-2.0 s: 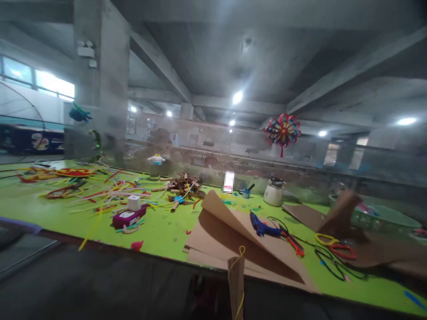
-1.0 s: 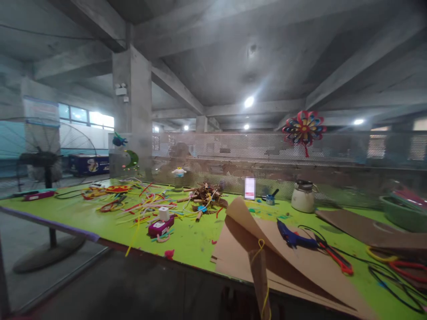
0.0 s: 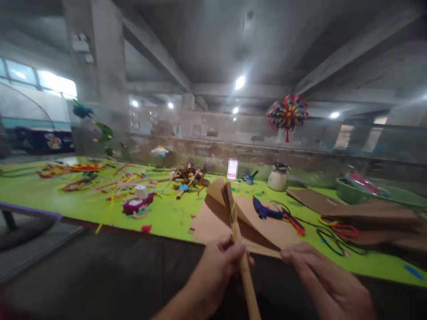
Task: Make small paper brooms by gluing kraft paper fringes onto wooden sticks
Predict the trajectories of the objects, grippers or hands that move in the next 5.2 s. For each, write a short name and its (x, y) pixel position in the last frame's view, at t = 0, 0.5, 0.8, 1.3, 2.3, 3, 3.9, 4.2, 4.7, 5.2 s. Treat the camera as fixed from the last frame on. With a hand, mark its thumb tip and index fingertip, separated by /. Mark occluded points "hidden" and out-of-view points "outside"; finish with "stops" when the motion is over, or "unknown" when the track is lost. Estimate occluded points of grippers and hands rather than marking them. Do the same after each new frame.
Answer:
small kraft paper broom with yellow string: (239, 244) (237, 226) (237, 229) (237, 231) (230, 186) (236, 200) stops
blue hot glue gun: (264, 211) (264, 211) (264, 211) (264, 211) (264, 211) (264, 205) (262, 197) (262, 199) stops
left hand: (246, 242)/(247, 251) (249, 243)/(252, 243) (247, 243)/(249, 245) (248, 250)/(250, 249) (232, 187)/(233, 187) (238, 199)/(239, 200) (242, 199)/(242, 201) stops
right hand: (294, 269)/(286, 267) (259, 278)/(252, 257) (255, 272)/(248, 260) (252, 267)/(248, 272) (234, 237)/(231, 231) (274, 212)/(267, 205) (262, 204)/(266, 213) (262, 205)/(266, 213) (264, 207)/(263, 211) (264, 208)/(263, 212)

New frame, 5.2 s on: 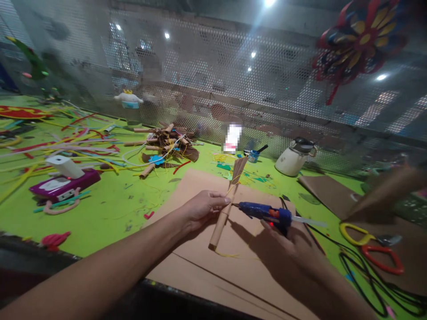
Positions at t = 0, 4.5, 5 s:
blue hot glue gun: (267, 214) (267, 221) (263, 223)
right hand: (266, 224)/(262, 225) (268, 237)/(259, 232) (264, 242)/(254, 232)

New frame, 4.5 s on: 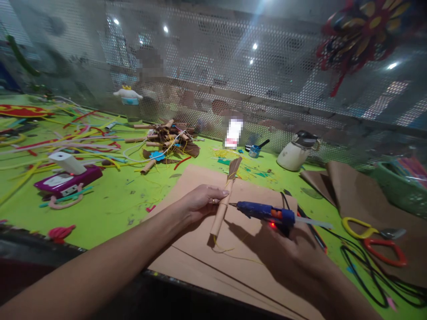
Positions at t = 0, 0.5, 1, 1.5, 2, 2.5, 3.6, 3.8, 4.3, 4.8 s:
small kraft paper broom with yellow string: (225, 200) (224, 200) (225, 201) (224, 198) (219, 193) (219, 186) (220, 185) (220, 185) (220, 187) (221, 189)
blue hot glue gun: (267, 214) (263, 217) (269, 202) (275, 191) (264, 196) stops
left hand: (230, 196)/(229, 198) (230, 196)/(227, 198) (231, 198)/(231, 199) (230, 198)/(230, 197) (224, 190)/(221, 191) (224, 184)/(224, 181) (225, 187)/(223, 181) (225, 188)/(222, 183) (225, 187)/(225, 184) (227, 184)/(231, 185)

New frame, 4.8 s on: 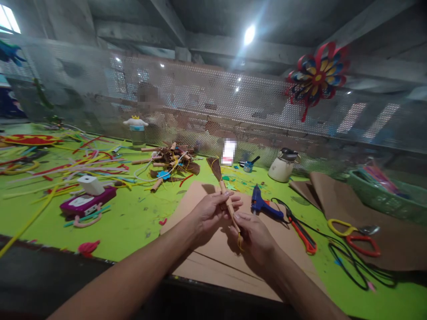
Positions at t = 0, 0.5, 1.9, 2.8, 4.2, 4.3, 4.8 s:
small kraft paper broom with yellow string: (227, 198) (228, 196) (234, 194) (233, 180) (232, 199) (233, 197) (242, 198)
left hand: (231, 194)/(234, 194) (235, 197)/(233, 199) (230, 192)/(235, 199) (225, 186)/(218, 198) (237, 202)/(236, 205) (238, 202)/(236, 205) (241, 207)/(236, 216)
right hand: (234, 215)/(233, 226) (231, 207)/(227, 216) (237, 209)/(231, 218) (245, 207)/(242, 205) (235, 213)/(237, 218) (249, 195)/(249, 202) (264, 152)/(267, 157)

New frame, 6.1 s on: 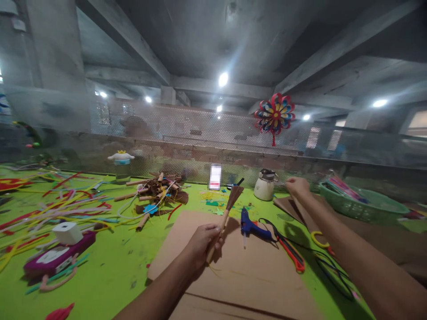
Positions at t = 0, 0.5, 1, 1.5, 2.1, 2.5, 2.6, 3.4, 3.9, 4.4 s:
small kraft paper broom with yellow string: (223, 221) (219, 222) (213, 219) (213, 216) (214, 219) (218, 211) (219, 212) (213, 213) (209, 214) (209, 213)
left hand: (223, 231)/(223, 232) (219, 228)/(222, 228) (213, 224)/(219, 222) (213, 222)/(215, 222) (212, 223)/(217, 226) (219, 224)/(218, 217) (220, 224)/(218, 217) (213, 219)/(216, 226) (212, 221)/(214, 221) (211, 218)/(213, 219)
right hand: (276, 171)/(276, 168) (248, 195)/(248, 202) (262, 204)/(260, 205) (279, 206)/(276, 207) (258, 222)/(256, 224) (256, 222)/(254, 226) (256, 222)/(254, 227) (266, 213)/(264, 216) (270, 212)/(268, 215) (292, 205)/(289, 207)

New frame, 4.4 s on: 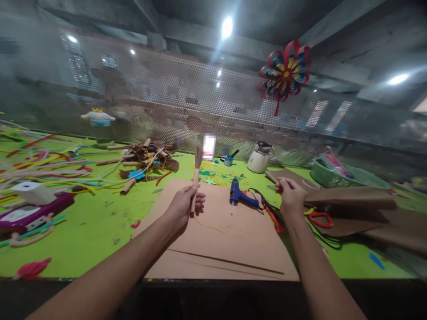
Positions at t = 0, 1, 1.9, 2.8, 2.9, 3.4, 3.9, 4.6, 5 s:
left hand: (197, 187)/(200, 188) (198, 194)/(204, 195) (203, 192)/(203, 198) (196, 188)/(201, 196) (196, 189)/(201, 197) (194, 189)/(200, 200) (200, 189)/(198, 197) stops
right hand: (282, 178)/(279, 179) (244, 203)/(240, 195) (244, 202)/(240, 193) (241, 202)/(241, 197) (240, 202)/(241, 196) (240, 202)/(238, 196) stops

